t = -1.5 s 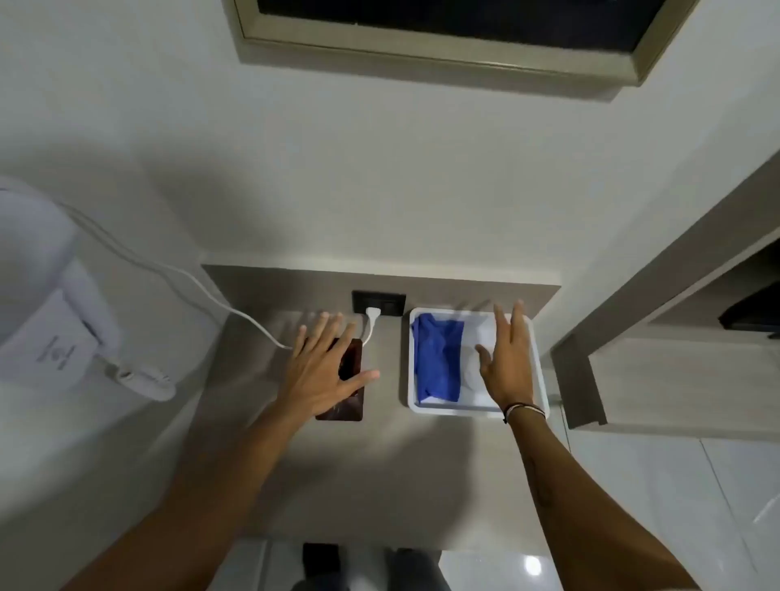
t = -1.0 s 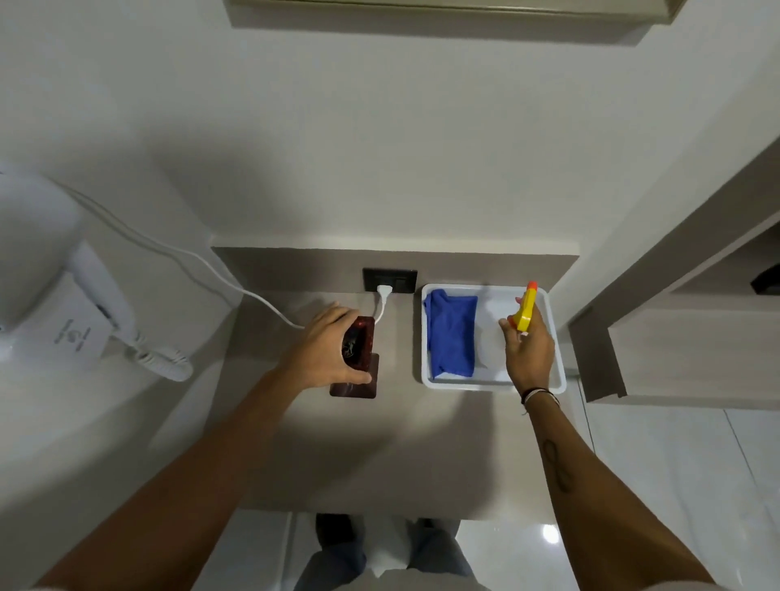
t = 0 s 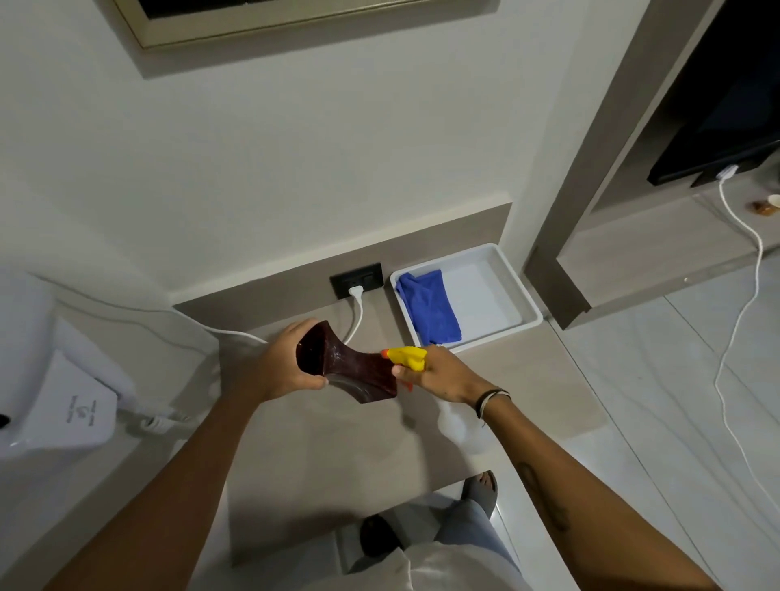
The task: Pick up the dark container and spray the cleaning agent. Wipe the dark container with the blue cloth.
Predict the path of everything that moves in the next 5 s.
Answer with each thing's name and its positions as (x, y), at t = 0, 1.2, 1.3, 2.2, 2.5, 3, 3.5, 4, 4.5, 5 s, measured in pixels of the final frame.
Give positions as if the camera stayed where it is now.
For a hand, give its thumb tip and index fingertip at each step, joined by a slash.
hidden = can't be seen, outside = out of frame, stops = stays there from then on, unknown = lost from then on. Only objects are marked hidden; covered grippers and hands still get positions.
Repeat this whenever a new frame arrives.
spray bottle with yellow trigger head: (439, 392) (429, 390) (434, 392) (424, 398) (433, 404) (404, 411) (451, 424) (487, 288) (489, 283) (488, 282)
left hand: (329, 384)/(326, 327) (335, 369)/(316, 323) (321, 396)/(313, 326) (336, 344)/(314, 316) (317, 394)/(313, 325) (339, 352)/(300, 367) (348, 350)/(308, 363) (368, 375)/(338, 325) (374, 386)/(336, 334) (370, 387)/(332, 335)
right hand: (393, 366)/(385, 354) (399, 378)/(404, 376) (404, 380)/(406, 373) (390, 386)/(403, 390) (405, 394)/(417, 395) (362, 388)/(370, 387) (410, 403)/(417, 396) (472, 275)/(480, 259) (485, 267)/(502, 242) (420, 331)/(414, 280)

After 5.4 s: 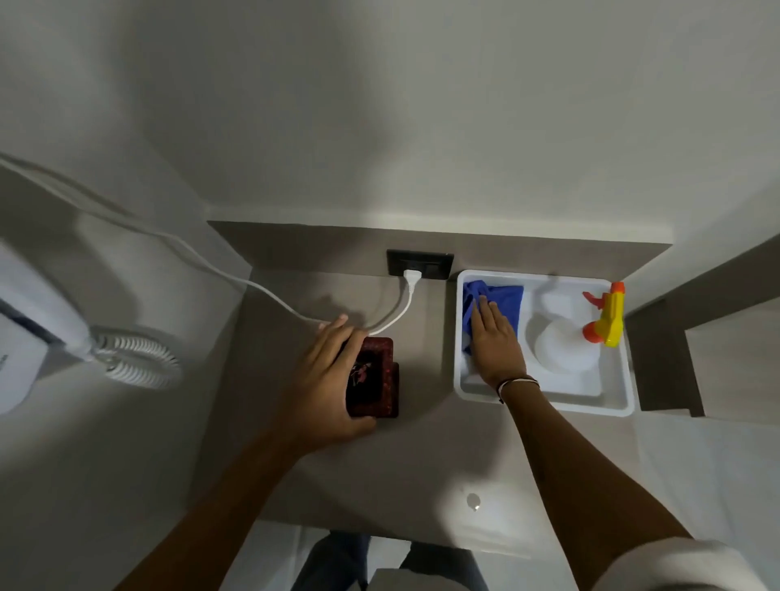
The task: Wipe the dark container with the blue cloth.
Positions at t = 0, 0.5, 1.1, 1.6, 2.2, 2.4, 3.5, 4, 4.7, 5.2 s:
dark red vase: (372, 378) (352, 391) (322, 396) (335, 396) (342, 402) (342, 411) (341, 398) (347, 399) (330, 398) (328, 393)
blue cloth: (490, 312) (504, 366) (379, 392) (398, 386) (417, 410) (418, 404) (384, 392) (417, 386) (393, 368) (361, 383)
left hand: (379, 413)/(360, 328) (340, 419)/(337, 336) (297, 435)/(316, 350) (304, 433)/(315, 344) (327, 403)/(315, 347) (331, 379)/(324, 330) (321, 431)/(315, 347) (325, 429)/(317, 356) (306, 429)/(304, 368) (318, 428)/(312, 355)
right hand: (473, 339)/(479, 298) (514, 387)/(518, 348) (372, 454)/(372, 391) (388, 447)/(396, 386) (421, 432)/(438, 381) (425, 420)/(436, 373) (377, 454)/(381, 387) (415, 446)/(431, 388) (379, 424)/(402, 366) (353, 440)/(360, 377)

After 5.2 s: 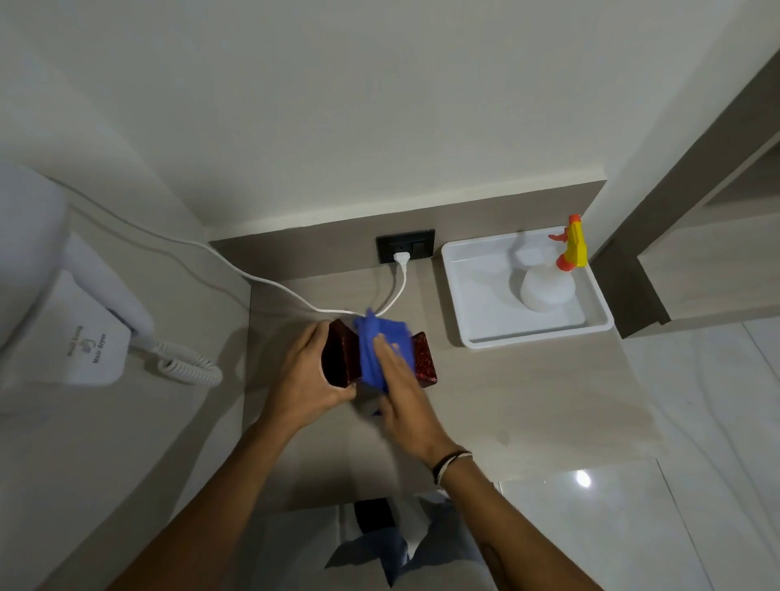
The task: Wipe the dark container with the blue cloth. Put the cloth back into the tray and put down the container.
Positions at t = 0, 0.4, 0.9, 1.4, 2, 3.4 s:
dark red vase: (360, 357) (359, 356) (371, 354) (368, 364) (351, 363) (385, 340)
blue cloth: (383, 350) (377, 348) (431, 376) (429, 370) (381, 357) (502, 287)
left hand: (358, 388)/(338, 328) (359, 384)/(344, 322) (361, 371)/(326, 308) (357, 403)/(328, 312) (343, 394)/(326, 330) (383, 379)/(364, 304)
right hand: (390, 396)/(383, 338) (384, 398)/(380, 337) (442, 383)/(437, 348) (437, 364)/(425, 352) (391, 413)/(383, 352) (517, 301)/(505, 263)

